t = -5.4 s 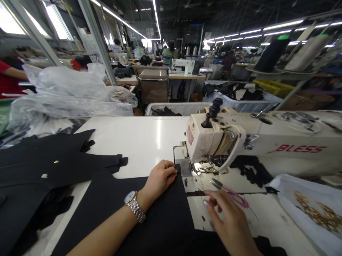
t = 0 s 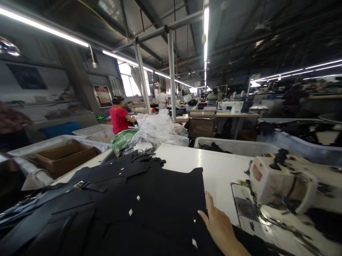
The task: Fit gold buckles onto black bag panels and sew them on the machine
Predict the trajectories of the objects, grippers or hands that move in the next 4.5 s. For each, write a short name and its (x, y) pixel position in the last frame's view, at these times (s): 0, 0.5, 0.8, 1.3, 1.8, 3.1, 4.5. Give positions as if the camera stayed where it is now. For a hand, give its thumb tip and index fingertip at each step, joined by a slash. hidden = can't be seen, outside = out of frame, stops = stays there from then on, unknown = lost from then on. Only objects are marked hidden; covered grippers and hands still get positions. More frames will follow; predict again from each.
black bag panel: (168, 212) (209, 227) (218, 234) (217, 221) (222, 216) stops
gold buckle: hidden hidden hidden hidden hidden outside (284, 233)
small black strap: hidden hidden hidden hidden hidden (294, 241) (278, 230)
right hand: (203, 209)/(205, 195) (265, 255)/(257, 233) outside/(268, 255) outside outside/(337, 230) outside (287, 230)/(282, 231)

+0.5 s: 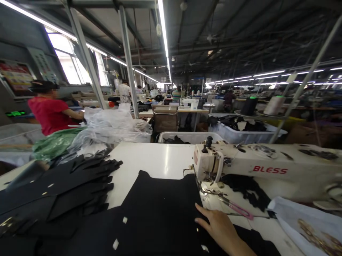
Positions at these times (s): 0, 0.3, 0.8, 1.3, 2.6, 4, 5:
black bag panel: (158, 217) (165, 220) (163, 209) (166, 204) stops
gold buckle: hidden hidden hidden hidden (235, 200) (209, 198) (207, 199)
small black strap: hidden hidden hidden hidden (214, 202) (206, 197) (208, 199)
right hand: (199, 219)/(196, 205) (207, 237)/(202, 218) (216, 221)/(212, 215) (240, 184)/(237, 184) (241, 204)/(238, 204) (210, 195)/(208, 197) (209, 196)/(210, 200)

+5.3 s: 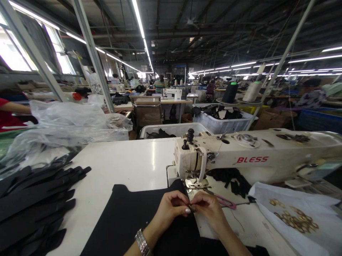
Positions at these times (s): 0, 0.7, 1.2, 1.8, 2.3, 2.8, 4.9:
black bag panel: (138, 222) (138, 222) (138, 222) (138, 222) (138, 222) (138, 222) (161, 212)
gold buckle: (190, 206) (185, 199) (187, 200) (185, 199) (186, 202) hidden hidden
small black strap: (191, 207) (188, 201) (189, 201) (189, 200) (190, 201) (192, 204) hidden
left hand: (192, 210)/(187, 204) (187, 201)/(180, 201) (190, 203)/(183, 203) (188, 200)/(180, 202) (188, 200)/(183, 196) (193, 209)/(195, 204) (183, 187)/(185, 188)

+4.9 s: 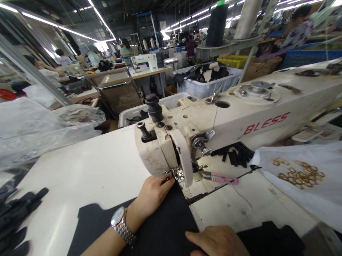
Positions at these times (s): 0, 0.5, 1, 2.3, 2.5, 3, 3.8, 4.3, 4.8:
black bag panel: (144, 231) (146, 230) (145, 230) (146, 229) (145, 230) (144, 234) (139, 238) (138, 233) (140, 244)
left hand: (171, 183)/(175, 181) (169, 184)/(175, 179) (170, 185)/(174, 181) (171, 177)/(171, 181) (171, 177)/(172, 181) (171, 176)/(172, 179) (170, 176)/(171, 181) (168, 177)/(170, 181) (170, 180)/(169, 183)

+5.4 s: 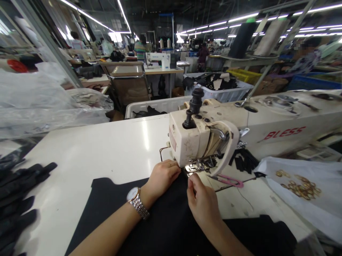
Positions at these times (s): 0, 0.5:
black bag panel: (144, 220) (143, 212)

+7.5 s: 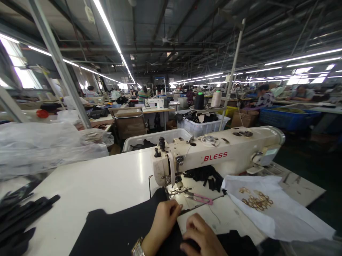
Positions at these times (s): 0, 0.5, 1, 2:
small black strap: hidden hidden (196, 177) (182, 207)
left hand: (182, 204)/(179, 215) (185, 212)/(182, 222) (184, 213)/(184, 218) (181, 208)/(187, 203)
right hand: (182, 238)/(183, 230) (200, 182)/(201, 182) (198, 182)/(197, 184) (239, 190)/(240, 191)

